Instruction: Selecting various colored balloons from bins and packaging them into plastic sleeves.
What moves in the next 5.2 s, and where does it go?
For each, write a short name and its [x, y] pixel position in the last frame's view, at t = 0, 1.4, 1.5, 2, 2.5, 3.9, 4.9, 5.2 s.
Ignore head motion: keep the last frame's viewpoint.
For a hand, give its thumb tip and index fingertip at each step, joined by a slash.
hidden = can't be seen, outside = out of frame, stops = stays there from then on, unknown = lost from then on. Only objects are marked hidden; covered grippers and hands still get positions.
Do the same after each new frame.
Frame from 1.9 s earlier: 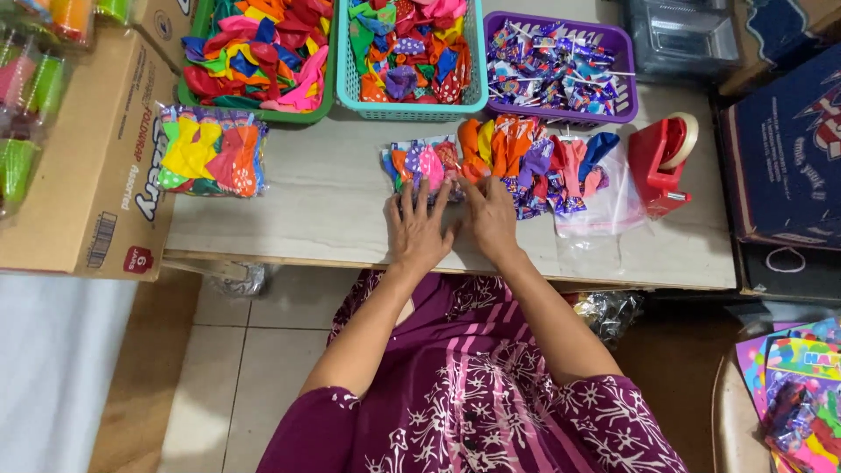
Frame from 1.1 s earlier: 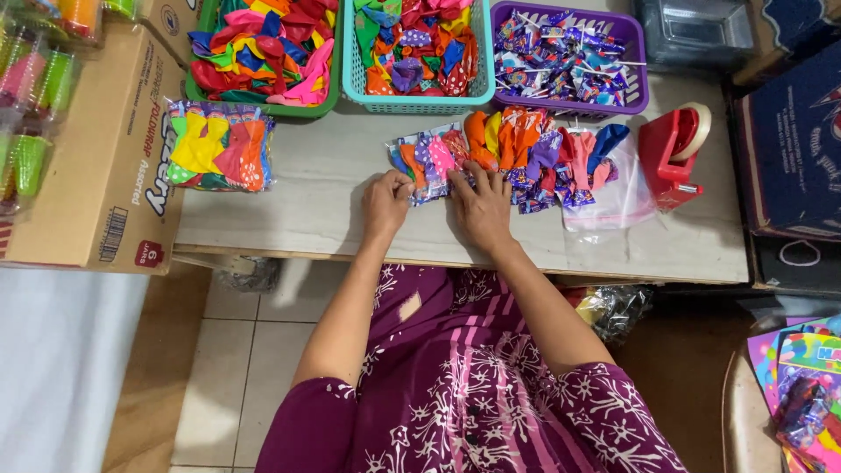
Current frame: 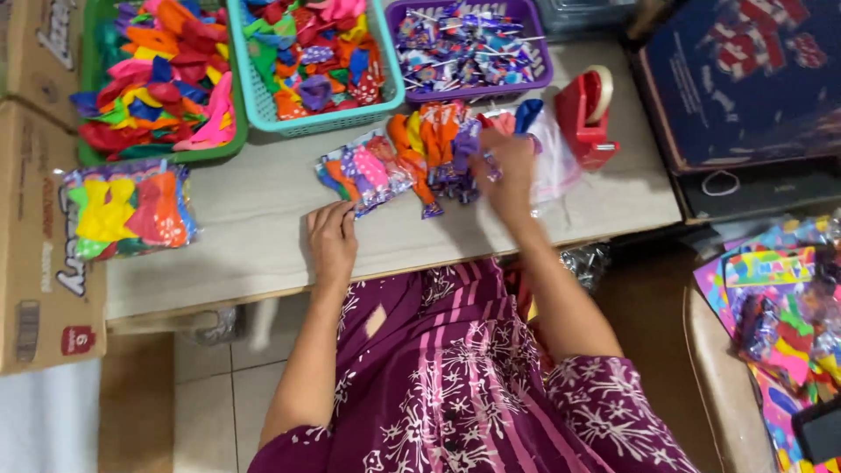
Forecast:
right hand: [472, 152]/[472, 145] [619, 141]/[626, 130] [619, 143]/[627, 130] [612, 149]/[628, 139] [612, 154]/[631, 145] [352, 183]/[352, 169] [367, 201]/[350, 196] [370, 209]/[349, 174]

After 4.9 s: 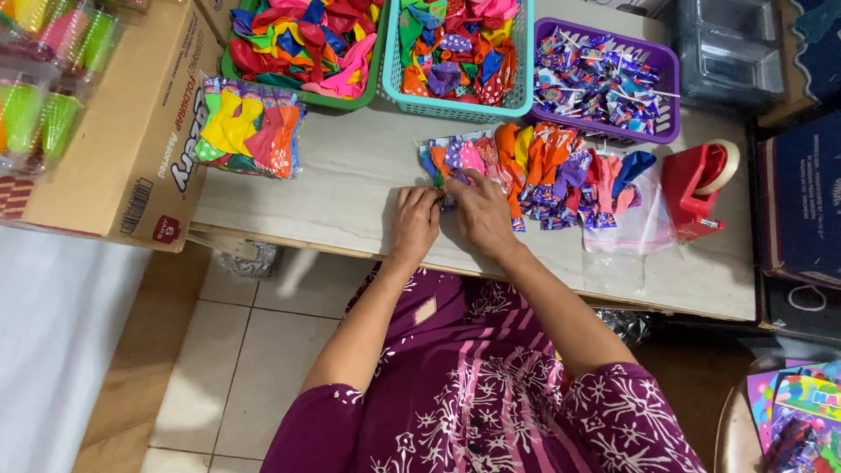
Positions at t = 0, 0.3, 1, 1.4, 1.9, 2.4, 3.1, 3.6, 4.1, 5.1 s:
filled clear packet of balloons: [456, 164] [458, 163] [450, 168] [457, 171] [454, 182] [445, 180] [449, 184] [429, 195] [275, 125] [247, 117]
left hand: [436, 203]/[440, 199] [439, 202]/[442, 197] [459, 186]/[454, 155] [438, 154]/[442, 148] [444, 175]/[443, 146] [451, 189]/[451, 156] [437, 188]/[426, 155] [414, 210]/[397, 192] [226, 150]/[200, 142] [229, 145]/[198, 155]
right hand: [461, 196]/[447, 185] [460, 204]/[455, 164] [486, 164]/[488, 136] [495, 156]/[485, 119] [474, 178]/[468, 155] [456, 187]/[454, 156] [472, 182]/[476, 158] [448, 199]/[471, 178] [302, 124]/[327, 94] [273, 118]/[279, 77]

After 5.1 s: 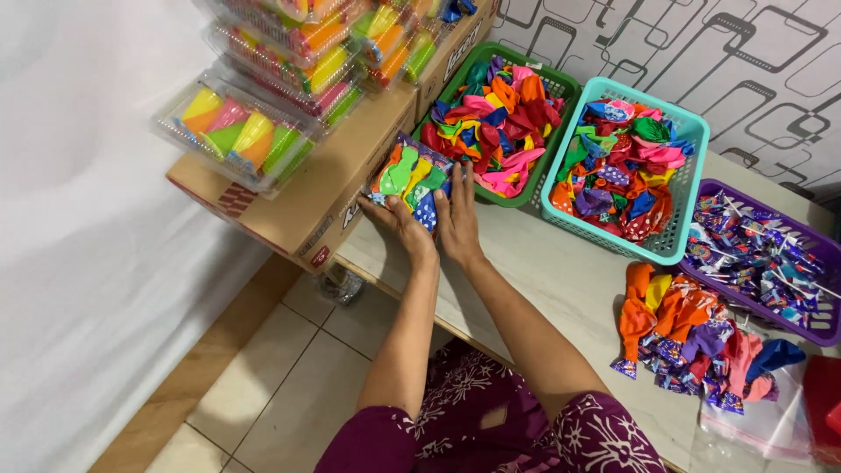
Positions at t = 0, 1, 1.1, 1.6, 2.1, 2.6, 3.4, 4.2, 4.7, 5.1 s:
filled clear packet of balloons: [413, 180] [424, 185] stops
empty clear plastic sleeve: hidden hidden hidden hidden hidden hidden hidden hidden [768, 437] [787, 448]
left hand: [393, 199]/[362, 197] [460, 215]/[429, 191] [484, 222]/[462, 194] [638, 322]/[646, 304] [718, 419]/[746, 414] [732, 423]/[735, 423] [693, 418]/[713, 413] [694, 413]/[717, 413] [698, 418]/[721, 414] [699, 418]/[719, 409]
right hand: [440, 192]/[457, 161] [505, 224]/[512, 203] [524, 235]/[529, 217] [698, 356]/[706, 347] outside outside [719, 456]/[734, 416] [743, 454]/[754, 434] [734, 436]/[729, 424] [766, 471]/[766, 469]

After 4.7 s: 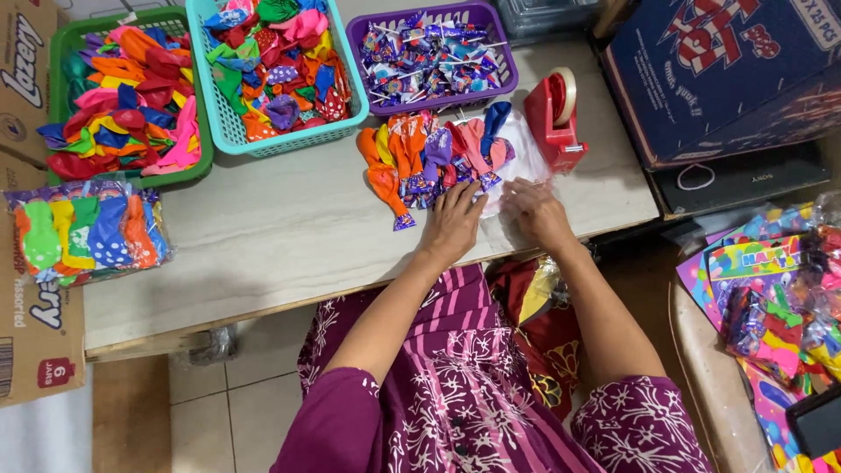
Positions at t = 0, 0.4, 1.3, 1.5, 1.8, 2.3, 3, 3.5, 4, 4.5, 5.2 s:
empty clear plastic sleeve: [523, 188] [523, 188] [459, 192] [433, 189] [402, 195] [332, 198] [327, 189] [326, 193] [328, 192] stops
orange balloon with lollipop: [386, 188] [386, 188] [386, 188] [386, 188] [386, 188] [386, 188] [386, 188] [387, 189] [412, 214] [413, 145] [408, 149]
left hand: [476, 215]/[485, 199] [475, 215]/[482, 197] [417, 183]/[416, 174] [395, 183]/[393, 178] [368, 183]/[365, 179] [325, 190]/[299, 169] [337, 222]/[342, 203] [348, 231]/[339, 210] [343, 228]/[341, 208] [378, 208]/[375, 186] [343, 203]/[337, 182]
right hand: [507, 206]/[500, 200] [524, 216]/[523, 213] [510, 168]/[516, 145] [483, 174]/[489, 150] [439, 178]/[437, 165] [383, 192]/[387, 191] [390, 213]/[388, 208] [394, 223]/[407, 202] [435, 239]/[439, 221] [423, 168]/[436, 152] [406, 170]/[419, 161]

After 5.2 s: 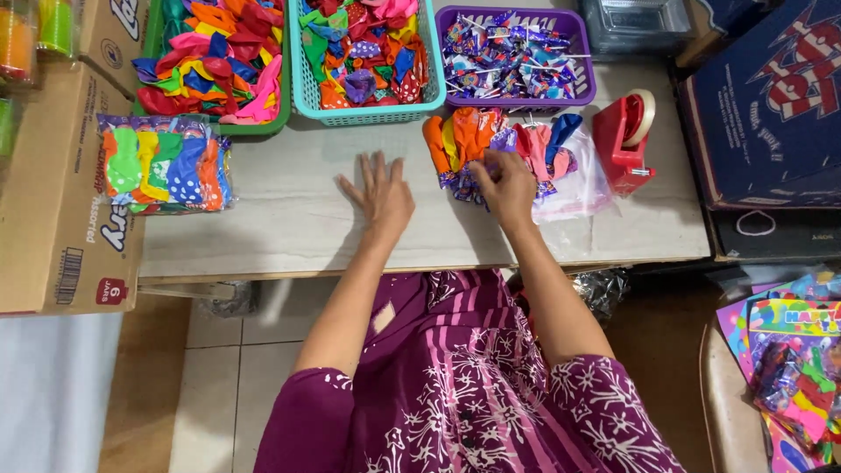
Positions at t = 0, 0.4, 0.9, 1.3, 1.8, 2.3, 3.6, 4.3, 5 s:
orange balloon with lollipop: [478, 142] [486, 127] [532, 120] [530, 128] stops
purple balloon with lollipop: [503, 142] [503, 142] [503, 142] [500, 152] [537, 137] [538, 138] [463, 172] [450, 201] [451, 205]
left hand: [401, 184]/[399, 162] [395, 187]/[403, 160] [423, 193]/[418, 166] [430, 190]/[427, 165] [436, 191]/[436, 165] [461, 199]/[474, 174] [422, 197]/[424, 179] [389, 186]/[401, 174] [441, 219]/[423, 183]
right hand: [471, 162]/[484, 156] [502, 152]/[509, 144] [535, 155]/[540, 145] [489, 186]/[501, 165] [506, 178]/[507, 172] [485, 200]/[492, 187] [446, 197]/[448, 179] [462, 209]/[462, 199] [464, 223]/[467, 211]

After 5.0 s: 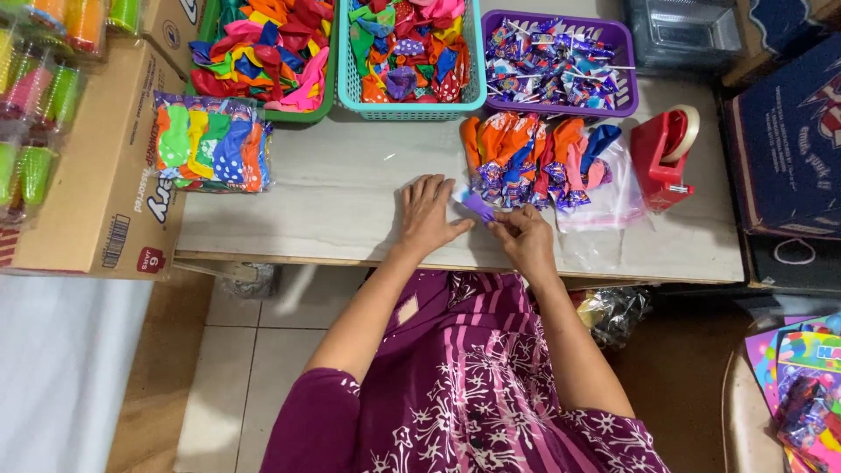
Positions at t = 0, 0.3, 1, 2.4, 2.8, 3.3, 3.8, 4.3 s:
empty clear plastic sleeve: [423, 175] [425, 175] [429, 171] [420, 165] stops
purple balloon with lollipop: [480, 208] [497, 212] [482, 230] [463, 206] [456, 210] [458, 213] [451, 203] [444, 204]
left hand: [468, 221]/[453, 183] [448, 223]/[444, 191] [441, 213]/[441, 208] [437, 191]/[437, 190] [441, 206]/[440, 184] [427, 197]/[434, 179] [437, 188]/[439, 184] [447, 187]/[448, 184]
right hand: [491, 226]/[494, 215] [512, 233]/[514, 224] [500, 247]/[504, 240] [470, 227]/[475, 225] [468, 230]/[473, 228] [469, 233]/[471, 228] [462, 222]/[464, 219] [452, 207]/[447, 197]

